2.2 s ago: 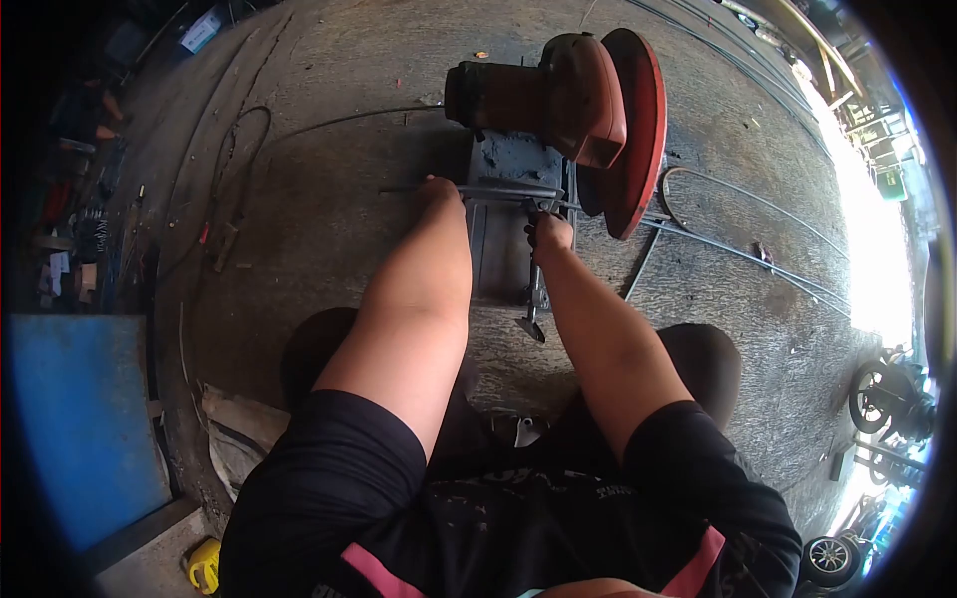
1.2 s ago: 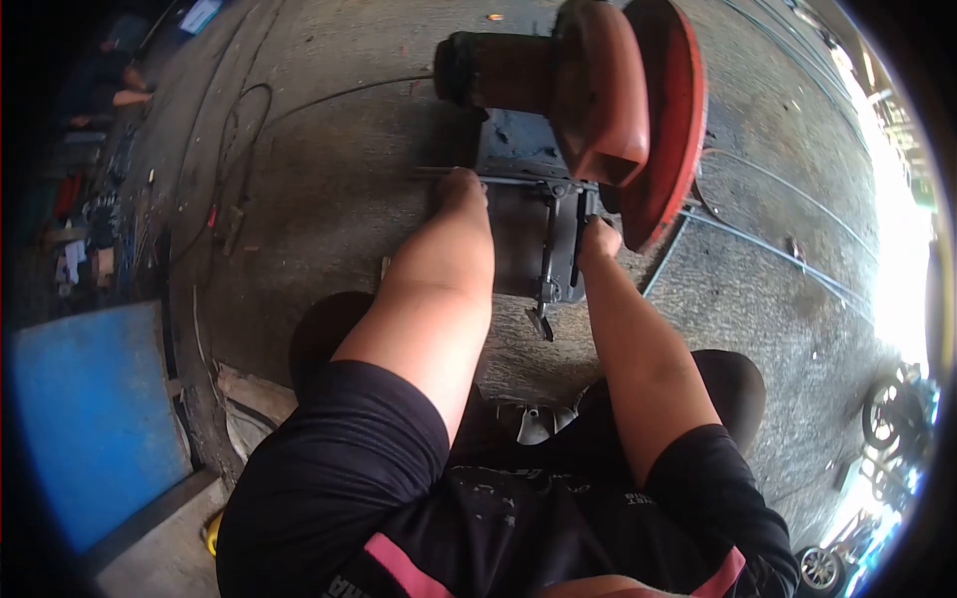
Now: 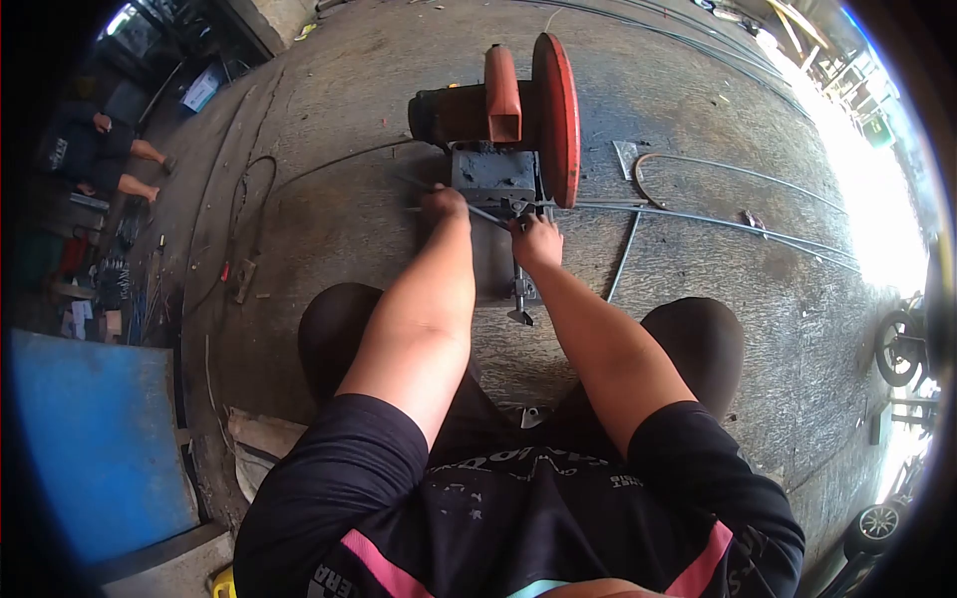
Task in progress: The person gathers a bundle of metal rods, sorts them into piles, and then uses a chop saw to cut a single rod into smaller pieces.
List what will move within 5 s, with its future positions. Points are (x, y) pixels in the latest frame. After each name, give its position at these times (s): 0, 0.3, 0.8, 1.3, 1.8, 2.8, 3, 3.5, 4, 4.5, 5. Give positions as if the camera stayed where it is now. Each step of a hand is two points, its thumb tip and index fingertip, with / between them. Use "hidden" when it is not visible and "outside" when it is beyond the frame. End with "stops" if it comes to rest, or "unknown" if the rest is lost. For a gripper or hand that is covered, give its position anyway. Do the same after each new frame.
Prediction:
short metal rod: (461, 205) (501, 227) (596, 249) (649, 236) (667, 249) stops
short metal rod: (624, 257) (624, 257) (624, 257) (624, 257) (624, 257) (612, 255) (572, 245) (519, 214) (462, 199) stops
left hand: (437, 183)/(438, 195) (466, 210)/(468, 222) (584, 235)/(590, 243) (662, 229)/(659, 236) (613, 269)/(609, 272) (586, 277)/(583, 281) (576, 252)/(582, 253) (499, 208)/(505, 213) (451, 197)/(457, 209) (439, 198)/(446, 213) (425, 209)/(431, 222)
right hand: (514, 224)/(525, 220) (509, 241)/(519, 232) (631, 262)/(632, 261) (689, 259)/(688, 256) (661, 262)/(671, 271) (642, 303)/(640, 303) (624, 277)/(619, 276) (594, 225)/(593, 221) unknown

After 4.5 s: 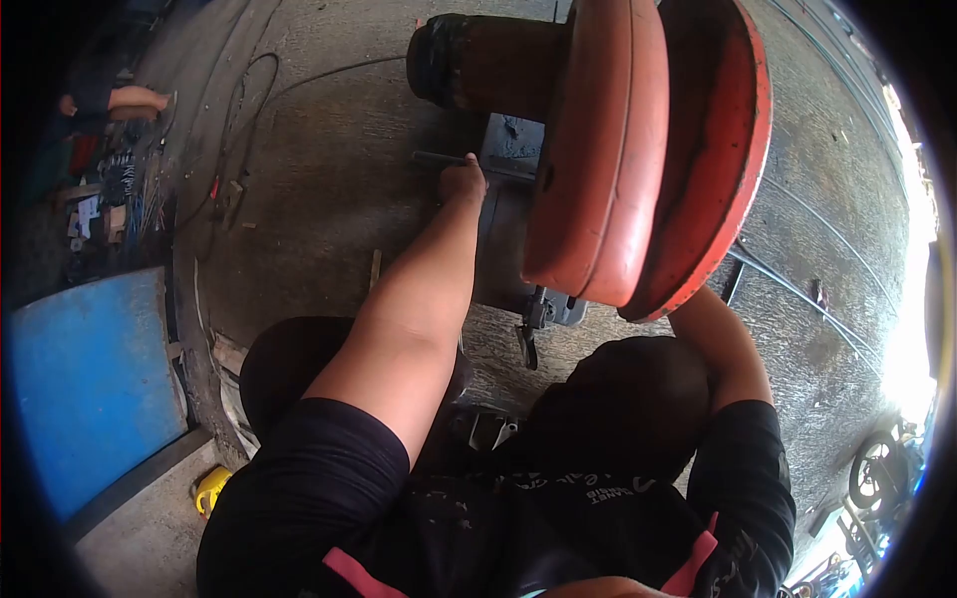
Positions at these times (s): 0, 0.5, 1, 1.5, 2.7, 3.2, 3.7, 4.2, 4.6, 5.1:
left hand: (465, 153)/(471, 175) (446, 158)/(452, 174) (446, 156)/(450, 162) (436, 155)/(442, 157) (425, 160)/(430, 154) (428, 157)/(437, 153) (493, 193)/(501, 194) (539, 204)/(537, 212) (527, 237)/(523, 229) (527, 244)/(516, 229)
right hand: (623, 224)/(630, 207) (632, 226)/(639, 210) (648, 232)/(655, 216) (656, 229)/(663, 213) (666, 228)/(673, 211) (656, 195)/(663, 179) (587, 291)/(590, 278) (526, 258)/(540, 239) (570, 260)/(573, 248) (543, 251)/(548, 240)

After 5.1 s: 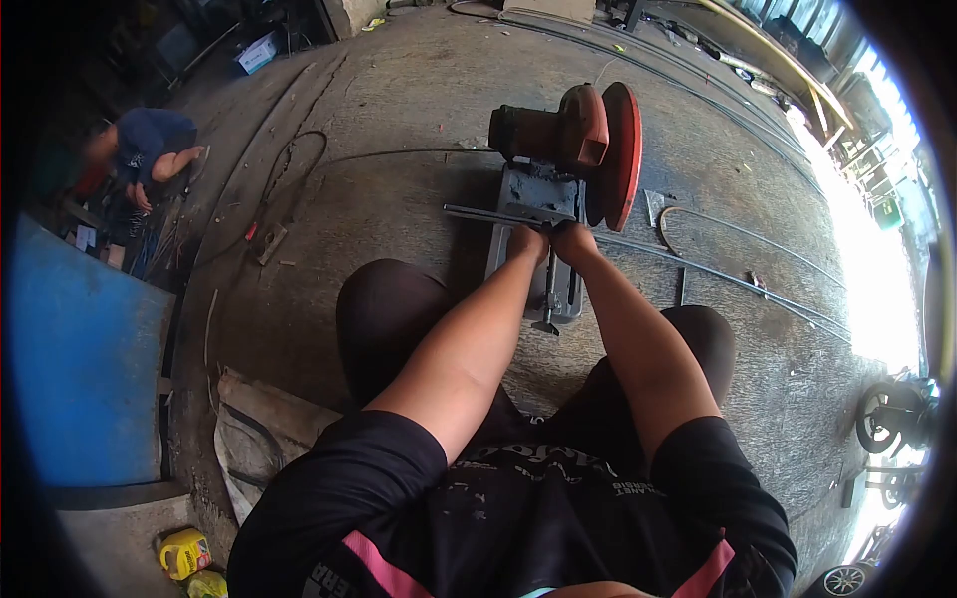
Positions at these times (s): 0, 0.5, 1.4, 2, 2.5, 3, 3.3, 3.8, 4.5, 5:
left hand: (547, 228)/(536, 228) (544, 230)/(530, 230) (523, 241)/(507, 232) (519, 247)/(503, 239) (520, 246)/(502, 236) (522, 234)/(479, 214) (522, 239)/(481, 217) (521, 245)/(484, 224) (514, 221)/(466, 209) (476, 149)/(449, 146)
right hand: (554, 239)/(555, 235) (551, 240)/(554, 237) (539, 249)/(541, 249) (531, 250)/(538, 254) (524, 247)/(534, 252) (523, 232)/(530, 237) (524, 242)/(527, 245) (531, 273)/(531, 266) (516, 243)/(517, 245) (512, 195)/(510, 197)

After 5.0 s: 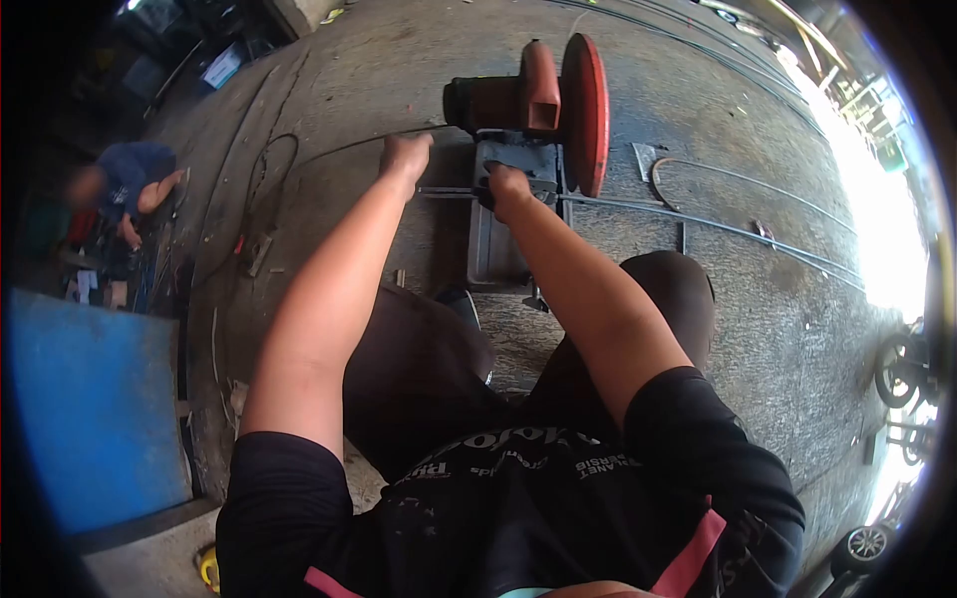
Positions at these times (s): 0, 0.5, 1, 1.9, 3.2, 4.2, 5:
left hand: (425, 132)/(400, 133) (461, 145)/(454, 142) (462, 156)/(453, 155) (448, 154)/(439, 169) (350, 41)/(362, 59) (104, 110)/(116, 111) (126, 48)/(132, 50)
right hand: (481, 170)/(481, 171) (479, 155)/(481, 148) (481, 187)/(484, 175) (480, 165)/(481, 178) outside (128, 68)/(136, 83) unknown

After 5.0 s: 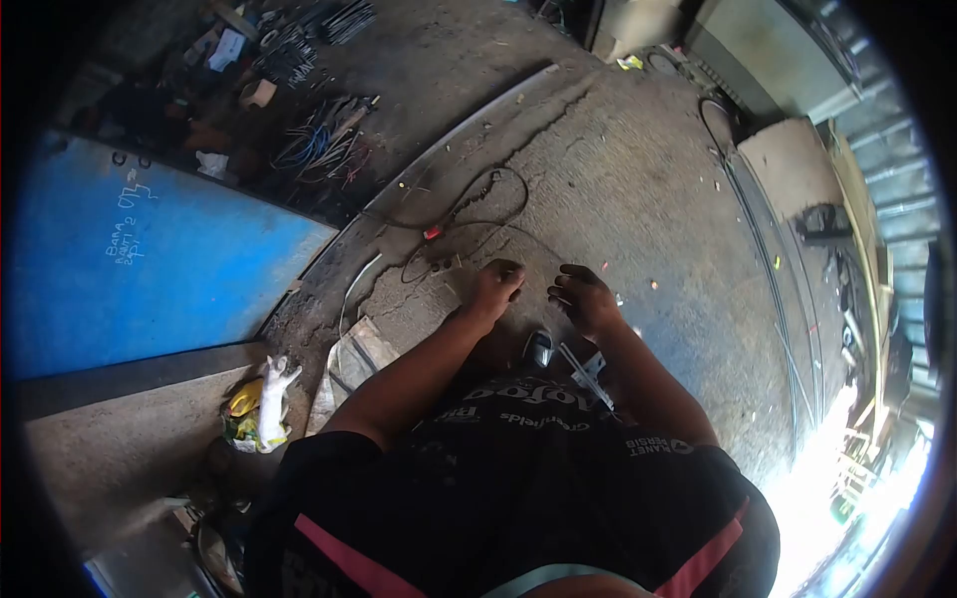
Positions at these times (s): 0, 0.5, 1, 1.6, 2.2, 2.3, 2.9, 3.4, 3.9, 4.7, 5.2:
left hand: (520, 276)/(521, 272) (415, 170)/(420, 171) (391, 98)/(396, 105) (424, 73)/(427, 82) (435, 101)/(437, 110) (436, 114)/(435, 121) (427, 278)/(426, 241) (459, 358)/(460, 343) (477, 276)/(462, 283) (421, 182)/(418, 184) (329, 125)/(335, 124)
right hand: (562, 279)/(557, 269) (420, 141)/(420, 146) (404, 80)/(401, 88) (431, 55)/(428, 64) (436, 84)/(435, 92) (433, 94)/(433, 101) (441, 241)/(431, 252) (497, 337)/(480, 348) (476, 270)/(465, 272) (386, 152)/(386, 163) (324, 78)/(321, 86)

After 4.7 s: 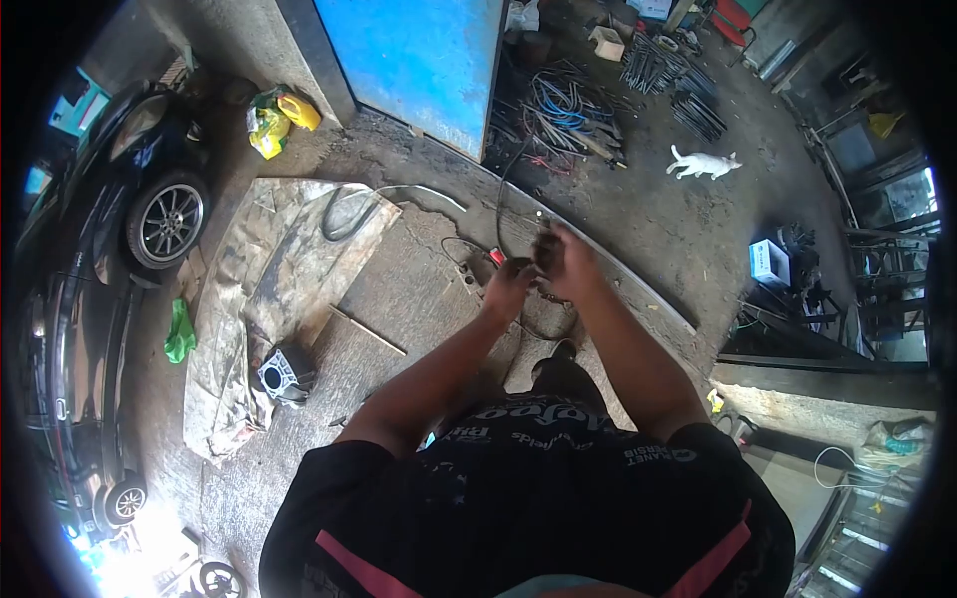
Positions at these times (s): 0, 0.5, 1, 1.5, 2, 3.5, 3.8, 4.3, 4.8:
long metal rod with dark sleeve: hidden hidden hidden hidden (644, 8) (638, 141) (629, 155) (562, 323) (473, 444)
left hand: (532, 269)/(530, 263) (576, 153)/(579, 156) (648, 80)/(652, 87) (633, 51)/(639, 57) (630, 15)/(636, 20) (638, 131)/(630, 139) (634, 148)/(630, 152) (569, 319)/(567, 314) (472, 462)/(471, 449)
right hand: (555, 227)/(544, 229) (628, 133)/(618, 132) (676, 68)/(669, 68) (660, 34)/(648, 34) (667, 8)/(658, 8) (663, 135)/(657, 137) (649, 145)/(641, 149) (577, 276)/(572, 285) (457, 397)/(461, 406)

